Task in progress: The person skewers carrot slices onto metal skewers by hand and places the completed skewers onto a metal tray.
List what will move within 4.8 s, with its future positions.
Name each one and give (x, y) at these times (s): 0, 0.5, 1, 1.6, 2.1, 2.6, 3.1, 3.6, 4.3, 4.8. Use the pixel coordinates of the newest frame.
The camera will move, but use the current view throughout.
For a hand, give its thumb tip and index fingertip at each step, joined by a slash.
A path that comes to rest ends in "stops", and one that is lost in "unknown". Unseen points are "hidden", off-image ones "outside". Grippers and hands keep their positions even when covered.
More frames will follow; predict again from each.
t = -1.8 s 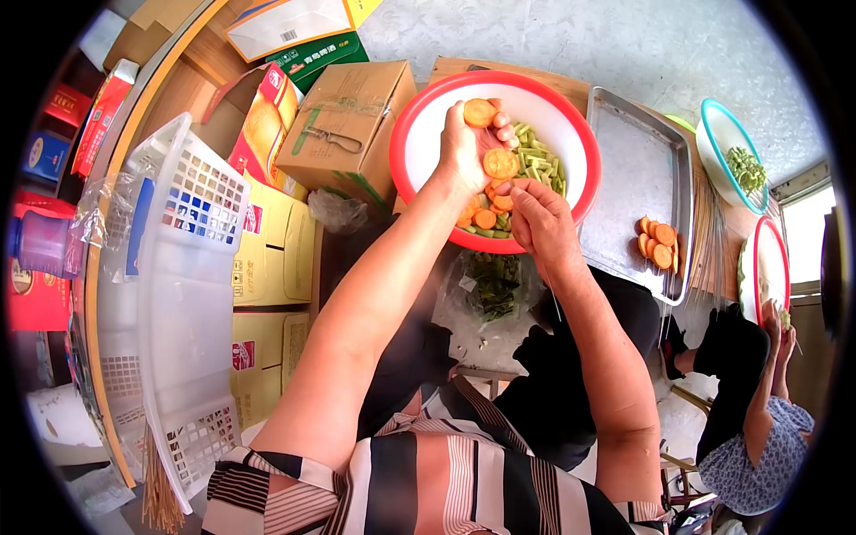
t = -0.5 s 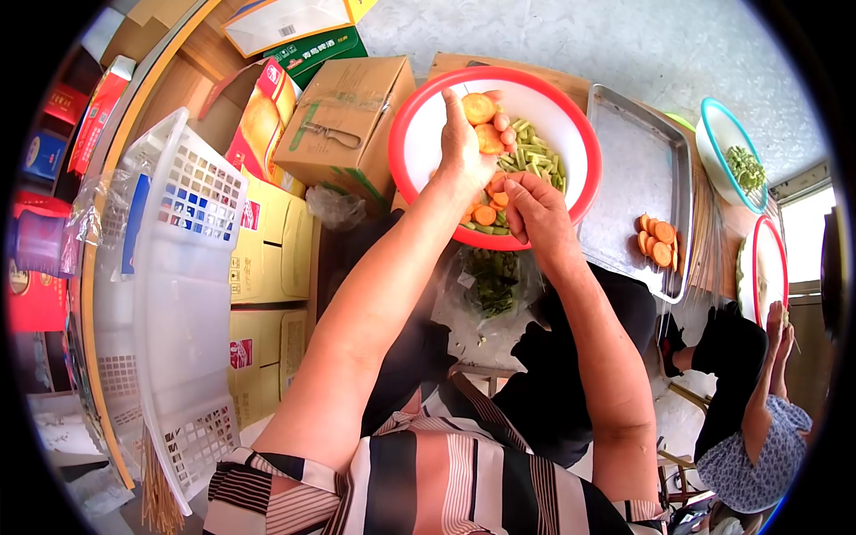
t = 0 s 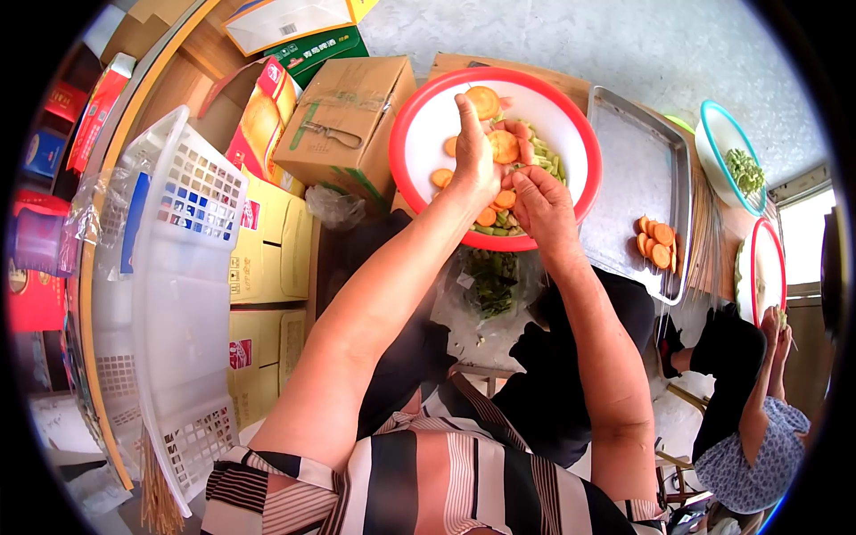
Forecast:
metal skewer with carrot slices: (504, 151) (507, 153) (555, 141) (570, 141) (550, 153) (528, 166) stops
large carrot slice: (481, 103) (493, 115) (548, 103) (564, 103) (537, 114) (508, 127) (502, 130) (502, 129) (503, 129) (509, 123)
left hand: (458, 92)/(514, 105) (470, 100)/(513, 109) (493, 131)/(497, 140) (487, 179)/(487, 177) (521, 210)/(529, 198) (475, 87)/(492, 93) (462, 83)/(481, 86) (465, 83)/(484, 84) (470, 81)/(488, 83) (488, 90)/(503, 92)
right hand: (517, 178)/(507, 187) (514, 180)/(506, 190) (566, 170)/(550, 179) (588, 176)/(573, 185) unknown

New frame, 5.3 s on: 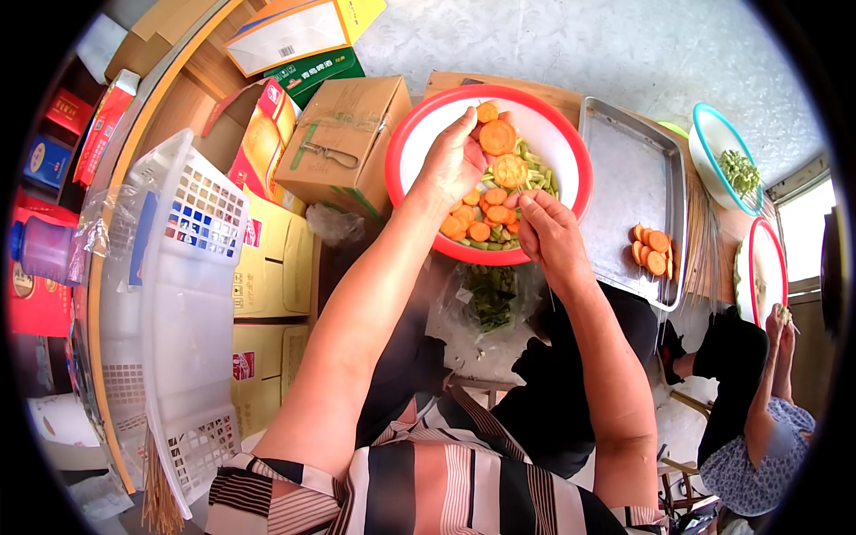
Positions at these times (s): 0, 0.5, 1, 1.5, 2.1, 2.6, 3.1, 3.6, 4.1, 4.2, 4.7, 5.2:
metal skewer with carrot slices: (511, 174) (523, 163) (672, 241) (670, 263) stops
large carrot slice: (498, 136) (507, 131) (671, 220) (669, 249) (670, 253) (670, 253) (670, 253) hidden hidden hidden hidden hidden
small carrot slice: (487, 112) (495, 109) (668, 203) (669, 237) (671, 240) (671, 240) (671, 240) hidden hidden hidden hidden hidden
thin metal skewer: hidden hidden hidden hidden hidden hidden (698, 283) (710, 277) (503, 209) (482, 181) (560, 197) (566, 226)
left hand: (472, 108)/(496, 108) (468, 112)/(482, 118) (483, 122)/(499, 125) (504, 131)/(519, 135) unknown
right hand: (527, 199)/(510, 209) (544, 194)/(543, 192) (674, 263)/(674, 262) (672, 285)/(674, 288) (692, 324)/(691, 325) (687, 297)/(687, 299) (686, 291)/(685, 294) (707, 281)/(704, 288) (513, 226)/(507, 246) (509, 204)/(501, 221) (579, 158)/(568, 155) (584, 169)/(571, 162)

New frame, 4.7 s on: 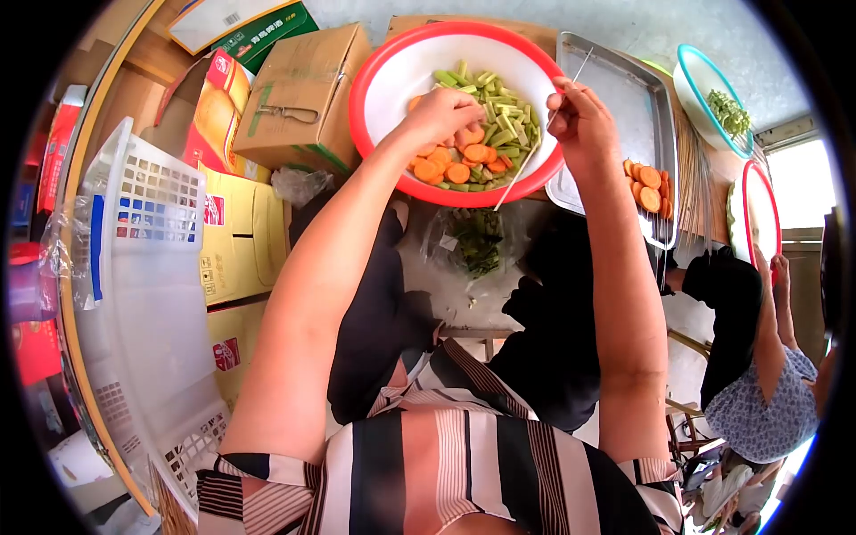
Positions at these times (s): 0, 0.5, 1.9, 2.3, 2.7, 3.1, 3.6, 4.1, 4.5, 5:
thin metal skewer: (546, 128) (556, 158) hidden (503, 123) (513, 124) (496, 129) (530, 110) (554, 121) (563, 123) (517, 136)
yellowish carrot slice: hidden hidden (450, 54) (463, 60) (489, 74) (443, 52) (516, 72) (541, 80) (552, 81) (502, 101)
left hand: (485, 117)/(482, 128) (486, 156)/(488, 139) (428, 38)/(468, 46) (444, 44)/(485, 52) (464, 54)/(504, 65) (420, 39)/(462, 41) (450, 59)/(470, 70) (469, 135)/(479, 121) (471, 141)/(481, 131) (413, 41)/(448, 47)

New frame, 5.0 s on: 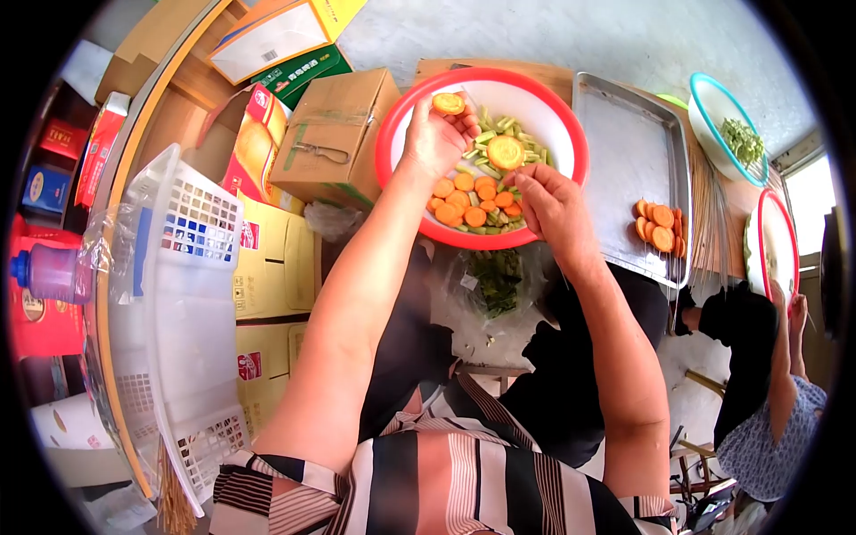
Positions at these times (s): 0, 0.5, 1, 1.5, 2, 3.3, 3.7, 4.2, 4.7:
thin metal skewer: (519, 185) (498, 192) (497, 193) (496, 195) (487, 199) (487, 188) (482, 194) (492, 181) (494, 182)
yellowish carrot slice: (506, 152) (481, 164) (479, 167) (477, 169) (469, 174) (470, 160) (463, 167) (476, 155) (478, 156)
round carrot slice: (448, 103) (428, 100) (427, 98) (422, 101) (420, 104) (439, 108) (418, 101) (441, 102) (434, 94)
left hand: (432, 93)/(463, 98) (415, 93)/(445, 93) (412, 94)/(442, 91) (412, 95)/(437, 90) (411, 98)/(433, 94) (431, 100)/(453, 99) (411, 95)/(432, 88) (427, 90)/(456, 92) (419, 84)/(449, 84)
right hand: (523, 178)/(511, 189) (498, 189)/(489, 199) unknown

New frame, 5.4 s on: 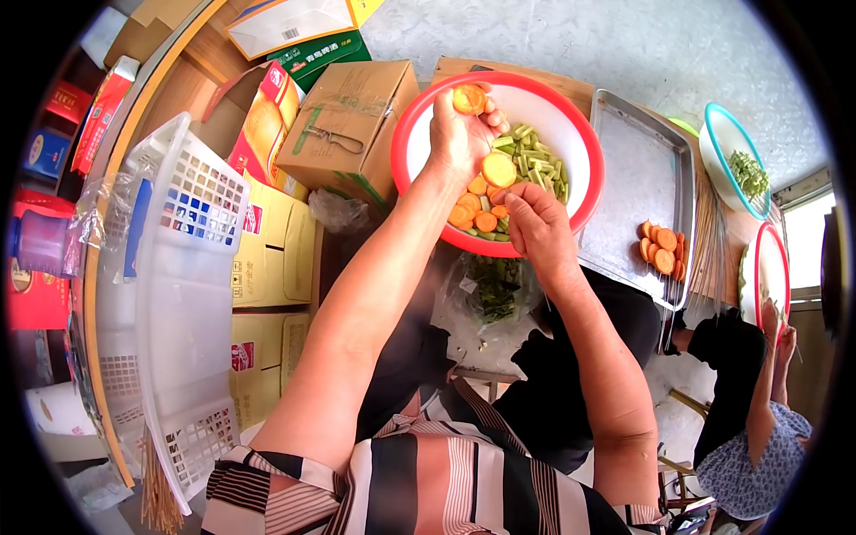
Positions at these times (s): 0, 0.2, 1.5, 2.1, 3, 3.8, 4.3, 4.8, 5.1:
thin metal skewer: (512, 198) (510, 197) (526, 182) (528, 182) (593, 179) (536, 197) stops
yellowish carrot slice: (499, 170) (498, 169) (515, 153) (519, 153) (588, 149) (525, 172) stops
round carrot slice: (468, 100) (470, 100) (497, 115) (504, 125) (578, 116) (505, 140) stops
left hand: (456, 89)/(487, 92) (456, 91)/(487, 91) (459, 95)/(515, 103) (476, 101)/(515, 112) (532, 215)/(536, 209) (457, 82)/(481, 88) stops
right hand: (510, 196)/(499, 205) (507, 197)/(497, 205) (523, 180)/(513, 186) (528, 178)/(519, 184) (599, 179)/(584, 184) (541, 199)/(529, 208) stops

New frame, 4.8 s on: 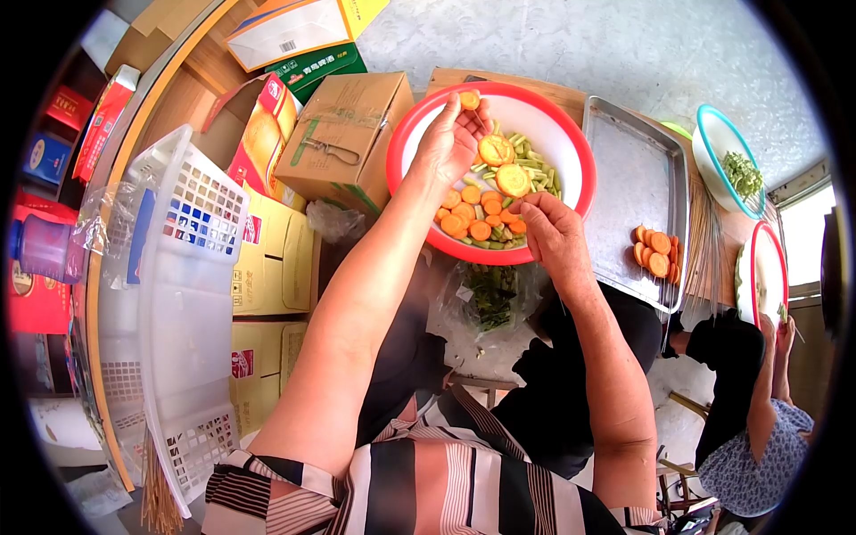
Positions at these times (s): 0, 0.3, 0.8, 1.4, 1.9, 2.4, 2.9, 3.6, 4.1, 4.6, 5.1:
thin metal skewer: (524, 205) (524, 205) (523, 205) (522, 197) (521, 192) (521, 183) (666, 250) (667, 278) stops
yellowish carrot slice: (512, 181) (513, 180) (512, 181) (513, 172) (510, 165) (512, 165) (664, 236) (669, 267) stops
round carrot slice: (495, 150) (496, 150) (496, 149) (500, 138) (497, 133) (498, 137) (660, 217) (673, 250) stops
small carrot slice: (469, 100) (469, 99) (472, 99) (493, 112) (489, 108) (490, 117) (657, 201) (675, 236) stops
left hand: (450, 92)/(473, 98) (453, 93)/(474, 95) (456, 94)/(478, 94) (475, 103)/(493, 107) (471, 101)/(500, 102) (458, 106)/(474, 115) (480, 112)/(487, 111) (507, 124)/(515, 124) (521, 137)/(530, 138) (545, 142)/(554, 149) (550, 144)/(560, 151)
right hand: (525, 207)/(514, 215) (525, 207)/(514, 215) (523, 207)/(512, 215) (524, 198)/(513, 207) (521, 193)/(511, 201) (524, 195)/(522, 196) (666, 256)/(666, 258) (682, 298)/(682, 298) (691, 315)/(690, 315) (695, 285)/(692, 281) (696, 275)/(696, 277)

